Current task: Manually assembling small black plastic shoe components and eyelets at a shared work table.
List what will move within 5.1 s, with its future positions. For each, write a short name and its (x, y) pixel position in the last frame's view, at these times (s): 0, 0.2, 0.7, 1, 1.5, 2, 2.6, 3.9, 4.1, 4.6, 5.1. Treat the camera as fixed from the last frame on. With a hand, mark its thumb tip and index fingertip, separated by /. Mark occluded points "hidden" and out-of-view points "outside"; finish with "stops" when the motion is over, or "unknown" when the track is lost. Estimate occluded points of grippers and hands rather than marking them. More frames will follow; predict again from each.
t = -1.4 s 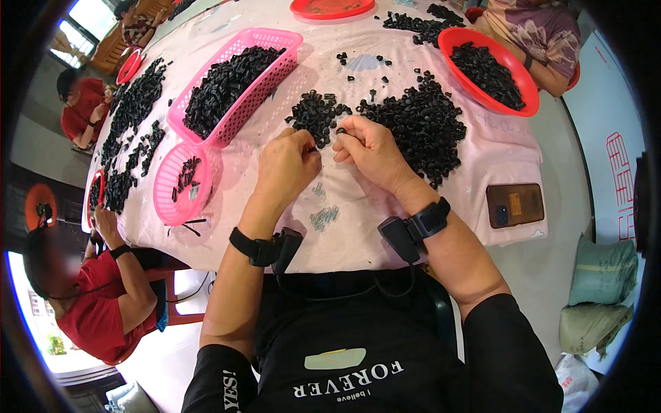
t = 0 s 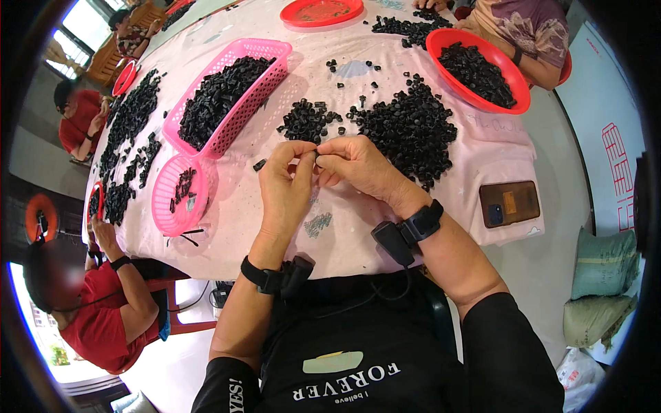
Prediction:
left hand: (310, 154)/(313, 148) (312, 154)/(316, 146) (324, 169)/(316, 141) (325, 168)/(316, 140) (327, 166)/(318, 141) (330, 164)/(319, 145) (326, 165)/(318, 148) (307, 152)/(310, 139) (310, 153)/(315, 138) (331, 167)/(323, 142) (331, 164)/(319, 141)
right hand: (318, 158)/(313, 162) (322, 153)/(315, 161) (320, 152)/(315, 164) (321, 153)/(317, 165) (323, 152)/(321, 164) (326, 150)/(325, 164) (324, 153)/(319, 165) (322, 156)/(317, 165) (321, 156)/(316, 165) (326, 147)/(321, 162) (326, 149)/(322, 164)

